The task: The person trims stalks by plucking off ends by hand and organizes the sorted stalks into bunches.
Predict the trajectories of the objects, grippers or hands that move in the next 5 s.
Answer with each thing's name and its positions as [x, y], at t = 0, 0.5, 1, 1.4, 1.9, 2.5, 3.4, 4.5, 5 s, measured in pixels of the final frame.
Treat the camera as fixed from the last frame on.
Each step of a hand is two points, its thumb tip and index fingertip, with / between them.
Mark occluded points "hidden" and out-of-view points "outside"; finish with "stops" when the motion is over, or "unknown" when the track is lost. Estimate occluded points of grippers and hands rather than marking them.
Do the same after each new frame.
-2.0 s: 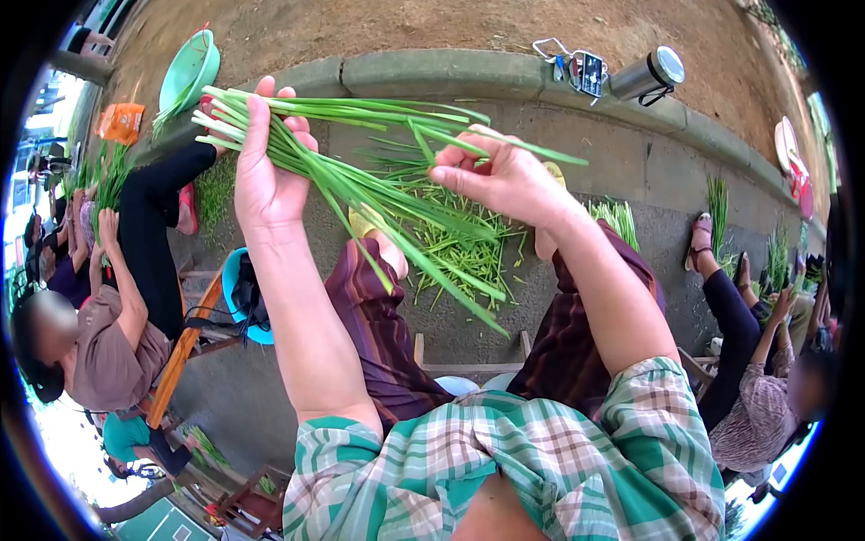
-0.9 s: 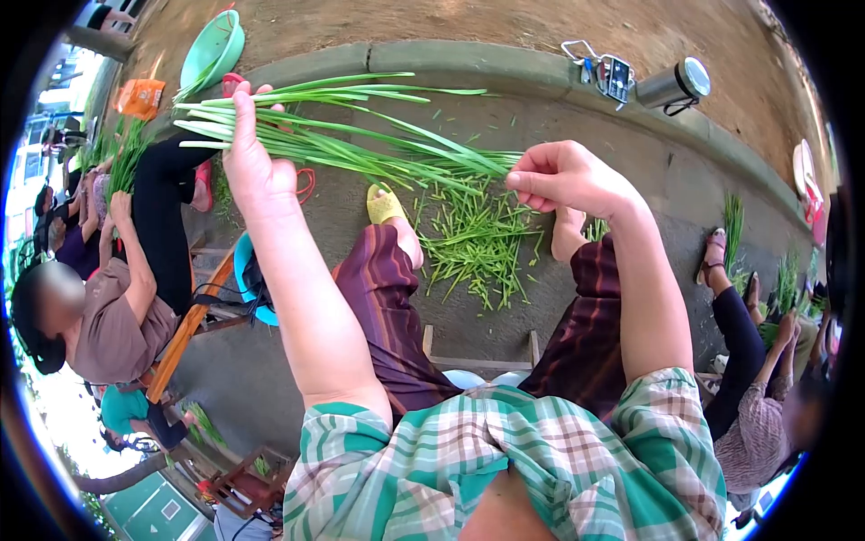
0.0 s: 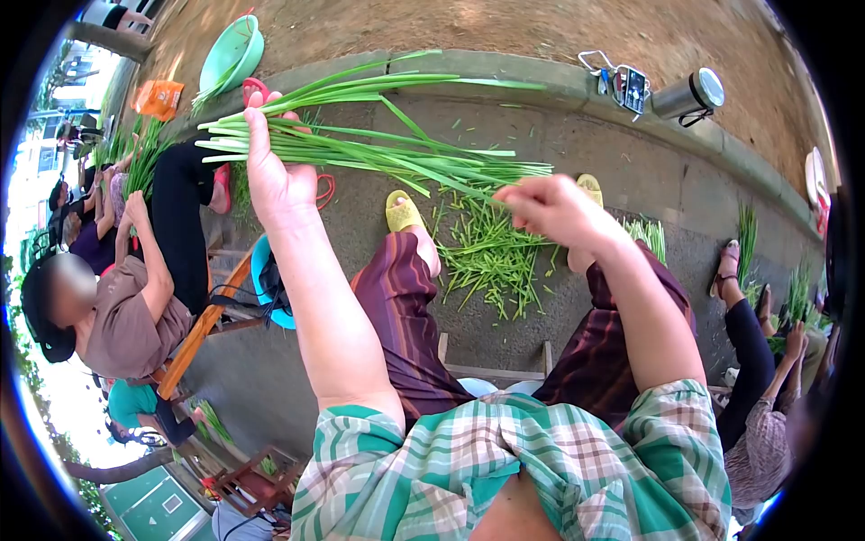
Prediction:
large bunch of green stalks: [331, 142] [348, 144] [349, 136] [357, 126] [475, 149] [494, 149] [519, 184] [440, 145] [451, 148]
left hand: [247, 111]/[256, 95] [257, 106]/[265, 88] [273, 96]/[283, 81] [309, 84]/[323, 72] [470, 92]/[486, 89] [493, 104]/[503, 96] [531, 134]/[543, 134] [383, 71]/[418, 53] [386, 67]/[430, 55]
right hand: [508, 202]/[499, 203] [556, 169]/[558, 157] [573, 132]/[571, 133] [572, 132]/[581, 120] [516, 155]/[518, 137] [520, 158]/[522, 142] [585, 94]/[563, 84] [514, 169]/[512, 155] [521, 149]/[520, 149]

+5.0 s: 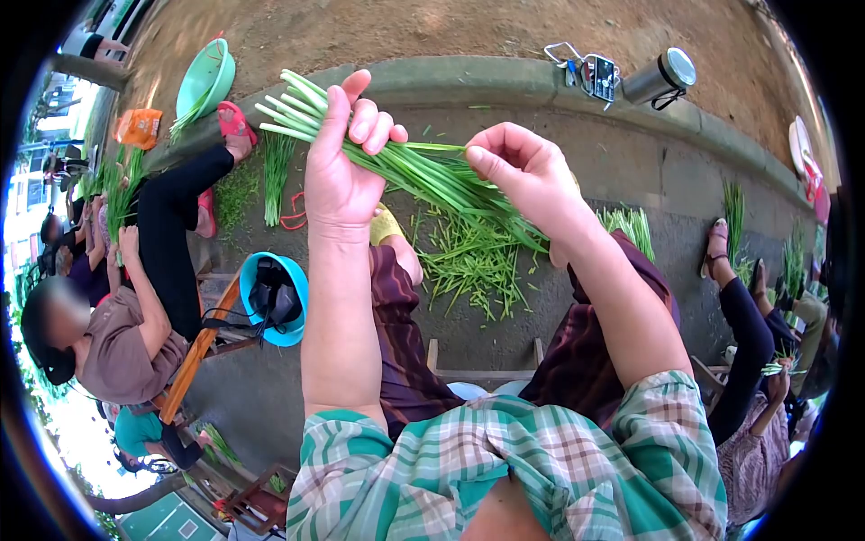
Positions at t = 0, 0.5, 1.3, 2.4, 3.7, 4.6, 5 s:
large bunch of green stalks: [399, 162] [366, 161] [403, 158] [474, 134] [462, 282] [453, 282] [448, 269]
loose bundle of dark green stalks: [457, 172] [457, 172] [457, 172] [457, 172] [445, 152] [446, 132] [382, 145]
left hand: [328, 91]/[369, 73] [257, 114]/[277, 89] [357, 99]/[381, 90] [499, 158]/[480, 149] [529, 288]/[533, 265] [521, 287]/[527, 264] [518, 274]/[517, 262]
right hand: [472, 154]/[473, 154] [566, 94]/[554, 94] [458, 192]/[473, 153] [525, 279]/[532, 274] [516, 185]/[515, 171] [507, 175]/[515, 181] [503, 158]/[504, 172]

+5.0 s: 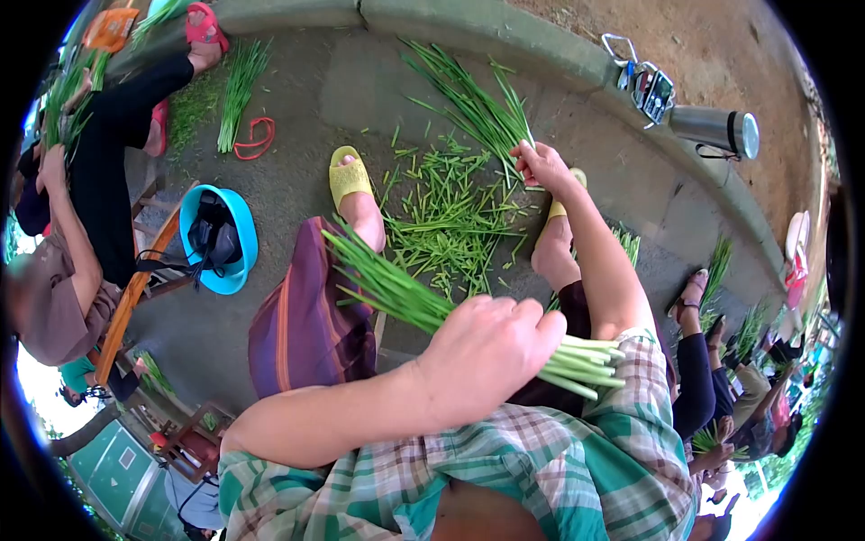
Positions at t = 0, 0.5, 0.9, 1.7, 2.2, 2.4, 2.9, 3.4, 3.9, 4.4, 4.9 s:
large bunch of green stalks: [439, 314] [360, 214] [399, 243] [463, 245] [442, 247] [405, 217] [301, 190] [286, 176] [280, 177] [296, 169] [255, 162]
small handful of green stalks: [503, 115] [466, 70] [407, 225] [563, 204] [533, 219] [554, 212] [620, 258] [592, 300] [595, 294] [598, 248] [634, 278]
left hand: [530, 347]/[535, 335] [507, 223]/[526, 183] [524, 264]/[558, 222] [575, 179]/[562, 168] [551, 148]/[534, 132] [502, 96]/[483, 94] [274, 33]/[284, 39] [227, 36]/[251, 32] [215, 34]/[238, 29] [213, 36]/[230, 26] [170, 46]/[198, 29]
right hand: [521, 142]/[516, 157] [541, 146]/[531, 166] [755, 282]/[579, 335] [610, 141]/[576, 132] [543, 165]/[528, 170] [566, 146]/[544, 151] [628, 137]/[592, 139] [526, 207]/[511, 222] [502, 252]/[509, 240] [567, 161]/[561, 160] [630, 168]/[595, 174]

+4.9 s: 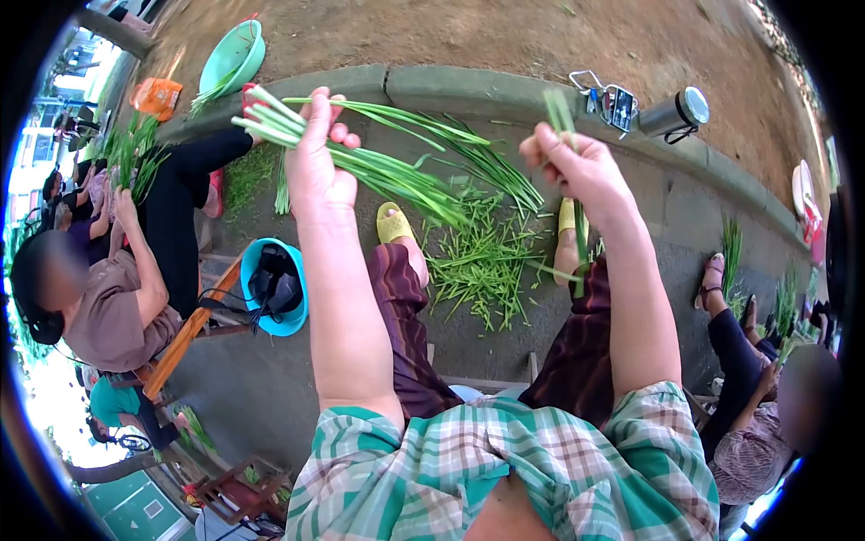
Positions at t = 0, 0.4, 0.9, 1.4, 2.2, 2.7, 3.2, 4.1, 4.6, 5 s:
large bunch of green stalks: [358, 162] [384, 156] [467, 180] [401, 175] [414, 179] [421, 175] [427, 169] [361, 167] [364, 155] [482, 187]
small handful of green stalks: [574, 189] [549, 204] [530, 210] [563, 185] [544, 191] [547, 183] [566, 176] [556, 185] [573, 185] [551, 185]
left hand: [317, 95]/[324, 91] [341, 91]/[356, 86] [519, 152]/[508, 153] [435, 113]/[430, 120] [456, 125]/[446, 128] [457, 117]/[450, 123] [450, 109]/[440, 114] [341, 96]/[342, 102] [328, 98]/[343, 95] [535, 160]/[520, 160]
right hand: [539, 128]/[531, 142] [501, 162]/[496, 168] [497, 171]/[486, 182] [531, 142]/[514, 157] [489, 174]/[491, 177] [504, 150]/[505, 151] [532, 134]/[531, 140] [506, 170]/[509, 180] [559, 125]/[545, 131] [511, 155]/[516, 155]

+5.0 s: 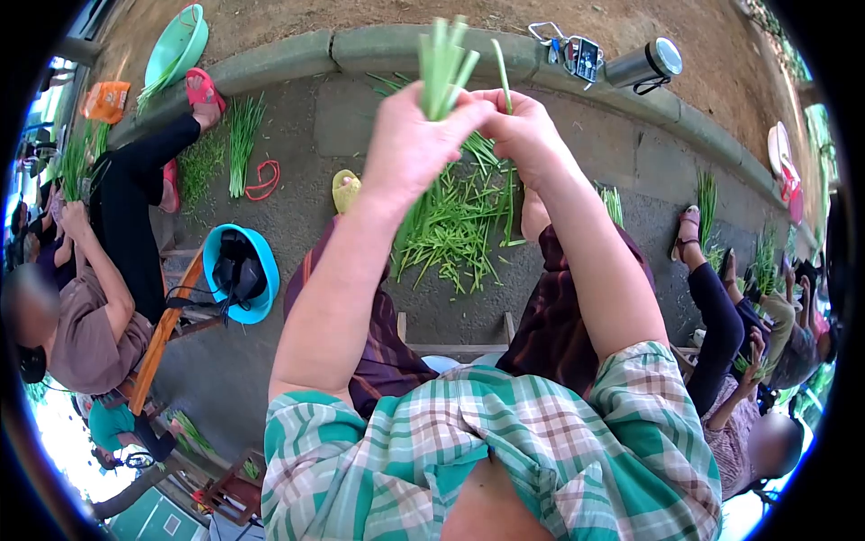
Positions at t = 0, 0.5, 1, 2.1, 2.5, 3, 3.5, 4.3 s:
large bunch of green stalks: [430, 142] [443, 128] [356, 141] [358, 136] [352, 136] [304, 132] [286, 138] [287, 130]
small handful of green stalks: [511, 135] [481, 121] [420, 123] [414, 122] [408, 122] [355, 85] [344, 89] [363, 72]
left hand: [490, 107]/[473, 108] [496, 113]/[486, 108] [379, 66]/[379, 69] [388, 69]/[390, 72] [382, 68]/[381, 71] [267, 59]/[268, 63] [226, 79]/[230, 79] [247, 67]/[252, 68]
right hand: [463, 105]/[469, 105] [453, 125]/[449, 113] [491, 87]/[476, 94] [441, 136]/[442, 141] [443, 131]/[445, 137] [528, 68]/[516, 67] [484, 118]/[479, 95] [488, 90]/[488, 95]

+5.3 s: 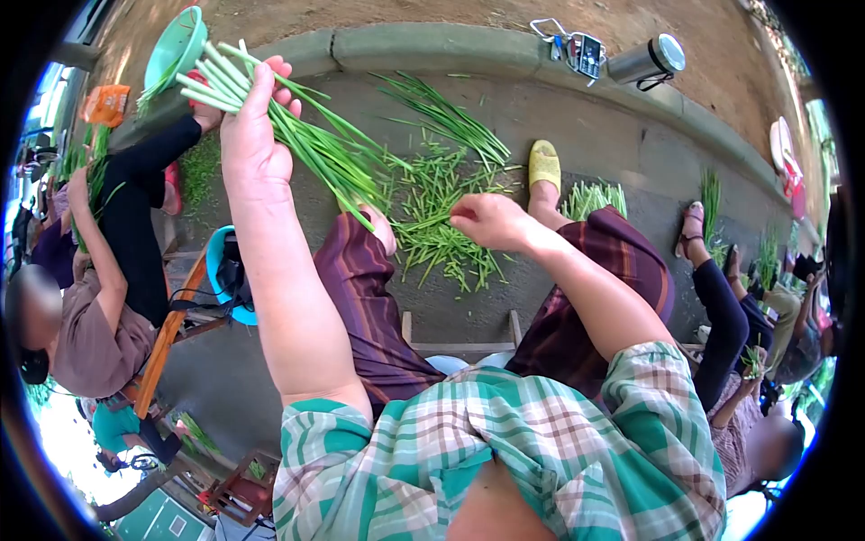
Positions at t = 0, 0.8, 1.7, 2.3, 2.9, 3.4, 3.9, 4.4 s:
large bunch of green stalks: [297, 135] [363, 115] [353, 107] [407, 107] [389, 133] [395, 128] [403, 122] [401, 122]
single green stalk: hidden hidden [442, 110] [457, 110] [425, 105] [438, 109] [436, 125] [432, 130]
left hand: [264, 67]/[271, 64] [381, 88]/[402, 101] [379, 96]/[368, 89] [447, 125]/[448, 115] [423, 70]/[414, 71] [430, 68]/[422, 72] [451, 87]/[438, 89] [448, 87]/[437, 90]
right hand: [456, 220]/[458, 214] [489, 167]/[494, 168] [464, 121]/[470, 123] [479, 96]/[483, 86] [450, 112]/[454, 105] [455, 114]/[455, 116] [458, 107]/[467, 105] [451, 105]/[461, 104]

